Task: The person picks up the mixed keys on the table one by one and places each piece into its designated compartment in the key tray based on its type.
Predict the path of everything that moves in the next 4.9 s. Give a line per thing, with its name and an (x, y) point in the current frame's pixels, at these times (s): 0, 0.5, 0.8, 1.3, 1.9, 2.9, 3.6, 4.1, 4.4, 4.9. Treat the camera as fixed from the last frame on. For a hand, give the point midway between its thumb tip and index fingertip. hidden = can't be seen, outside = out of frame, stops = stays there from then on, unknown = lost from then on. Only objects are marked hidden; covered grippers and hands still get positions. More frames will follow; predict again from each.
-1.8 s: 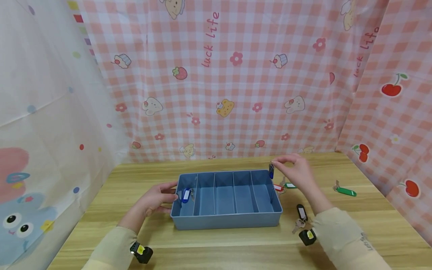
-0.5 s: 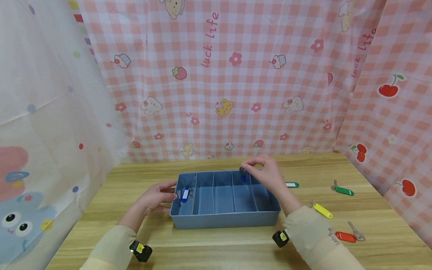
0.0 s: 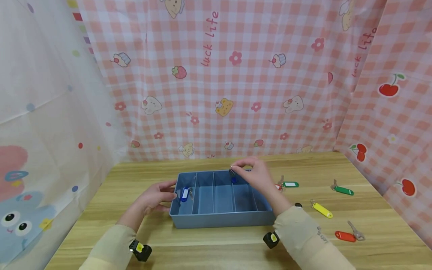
key with blue tag: (233, 177) (224, 180) (218, 181) (207, 184) (195, 187) (188, 193) (188, 197) (188, 197) stops
right hand: (230, 165) (221, 168) (214, 170) (203, 172) (193, 175) (185, 182) (185, 187) (186, 189) (186, 189) (184, 182)

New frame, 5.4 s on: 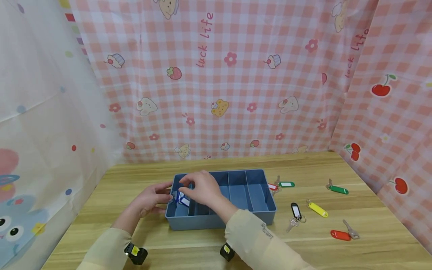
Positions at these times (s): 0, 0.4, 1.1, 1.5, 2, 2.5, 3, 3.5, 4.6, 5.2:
right hand: (180, 184) (184, 183) (195, 181) (204, 180) (221, 177) (235, 177) (251, 174) (264, 174) (294, 180) (308, 189)

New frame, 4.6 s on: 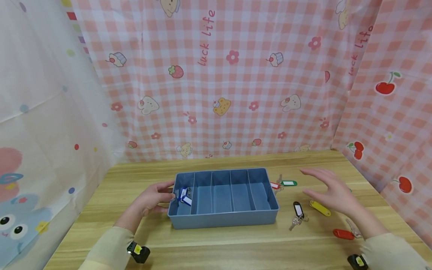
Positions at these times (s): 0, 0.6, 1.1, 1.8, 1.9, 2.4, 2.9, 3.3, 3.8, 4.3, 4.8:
right hand: (296, 179) (311, 188) (326, 199) (335, 211) (336, 212) (340, 219) (340, 225) (342, 227) stops

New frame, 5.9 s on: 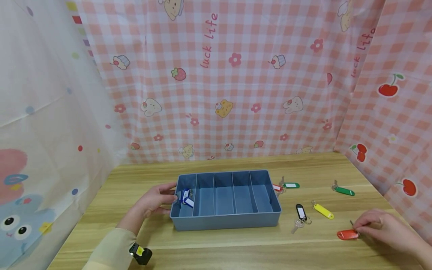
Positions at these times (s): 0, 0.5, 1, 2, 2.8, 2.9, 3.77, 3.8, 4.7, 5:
key with red tag: (349, 234) (347, 230) (345, 221) (317, 208) (299, 197) (297, 195) (281, 185) (280, 185) (255, 181) (245, 181)
right hand: (348, 225) (345, 218) (341, 211) (315, 199) (297, 188) (296, 186) (280, 176) (279, 175) (252, 172) (243, 171)

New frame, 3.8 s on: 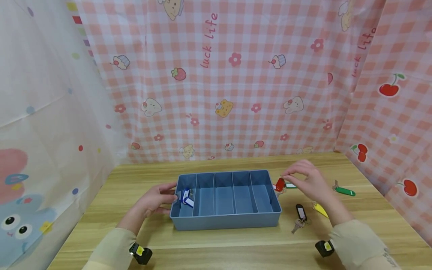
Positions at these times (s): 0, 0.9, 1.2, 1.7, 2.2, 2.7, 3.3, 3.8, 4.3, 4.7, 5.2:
key with red tag: (280, 185) (255, 181) (245, 181) (232, 181) (221, 182) (213, 182) (209, 184) (208, 188) (209, 190) (206, 199) (206, 199)
right hand: (279, 176) (252, 172) (243, 171) (230, 171) (218, 171) (210, 171) (205, 174) (205, 179) (206, 180) (201, 175) (202, 174)

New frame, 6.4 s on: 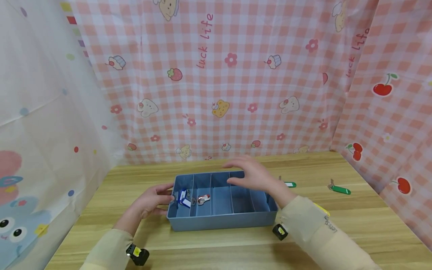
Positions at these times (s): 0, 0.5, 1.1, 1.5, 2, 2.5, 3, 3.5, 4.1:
right hand: (223, 173) (236, 171) (257, 170) (269, 173) (282, 178) (292, 184) (298, 190) (300, 193) (303, 197)

